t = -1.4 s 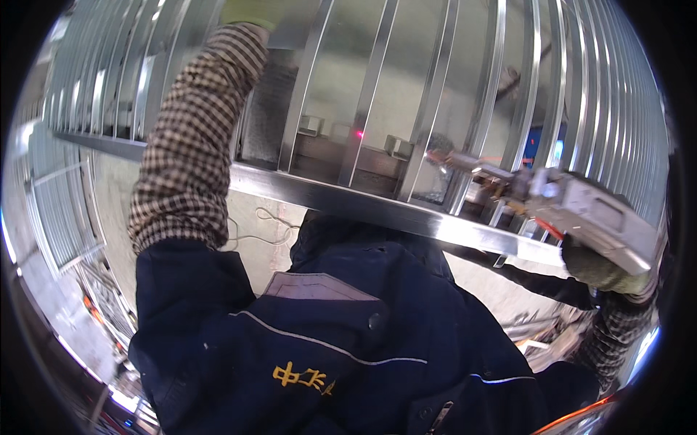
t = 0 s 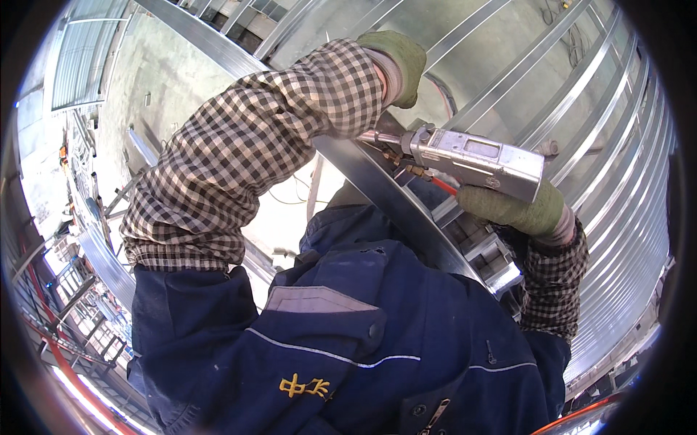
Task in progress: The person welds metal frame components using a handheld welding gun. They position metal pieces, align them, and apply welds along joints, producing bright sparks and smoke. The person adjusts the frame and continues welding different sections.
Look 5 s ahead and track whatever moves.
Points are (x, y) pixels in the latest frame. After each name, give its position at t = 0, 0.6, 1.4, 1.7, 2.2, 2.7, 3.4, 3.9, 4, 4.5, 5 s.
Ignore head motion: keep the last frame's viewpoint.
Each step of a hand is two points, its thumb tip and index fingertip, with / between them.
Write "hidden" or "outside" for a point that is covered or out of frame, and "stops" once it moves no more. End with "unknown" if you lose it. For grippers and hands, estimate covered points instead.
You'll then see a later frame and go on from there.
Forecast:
silver handheld welding gun: (474, 161) (476, 162) (482, 169) (484, 172) (534, 219) (510, 224) (509, 227) (510, 226) (510, 229) (512, 237) (546, 251)
left hand: (400, 94)/(394, 73) (401, 96)/(393, 75) (400, 96)/(392, 77) (400, 94)/(392, 76) (437, 85)/(417, 36) (460, 127)/(437, 100) (460, 128)/(436, 109) (461, 128)/(436, 105) (461, 127)/(437, 103) (456, 129)/(432, 106) (485, 133)/(486, 79)
right hand: (467, 206)/(450, 168) (470, 203)/(453, 167) (477, 218)/(458, 166) (472, 219)/(456, 168) (514, 260)/(510, 220) (494, 261)/(483, 216) (495, 269)/(487, 218) (497, 268)/(486, 222) (497, 269)/(488, 219) (497, 276)/(490, 227) (523, 280)/(526, 246)

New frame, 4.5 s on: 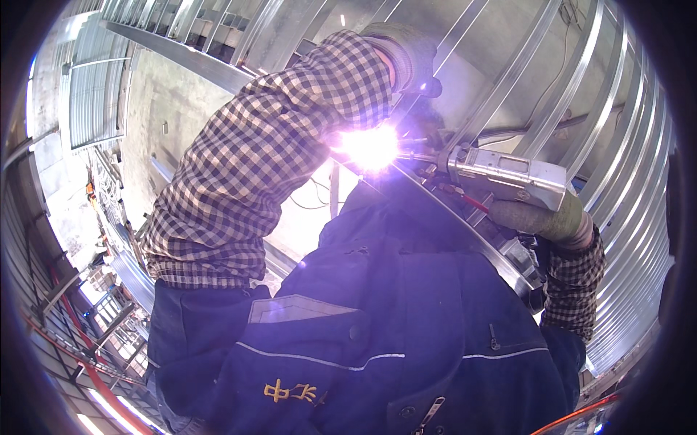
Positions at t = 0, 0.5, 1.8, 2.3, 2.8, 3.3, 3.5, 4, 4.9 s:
silver handheld welding gun: (505, 176) (556, 196) (537, 223) (536, 222) (537, 224) (536, 227) (536, 228) (537, 231) (581, 294)
left hand: (430, 89)/(405, 74) (457, 83)/(445, 34) (478, 133)/(479, 82) (476, 137)/(478, 85) (476, 132)/(470, 84) (472, 133)/(474, 81) (470, 132)/(473, 79) (472, 135)/(474, 79) (405, 283)/(417, 269)
right hand: (499, 224)/(479, 170) (537, 233)/(533, 196) (522, 260)/(513, 210) (522, 259)/(512, 212) (521, 259)/(513, 208) (521, 261)/(515, 212) (522, 262)/(516, 214) (523, 265)/(516, 219) (541, 312)/(536, 286)

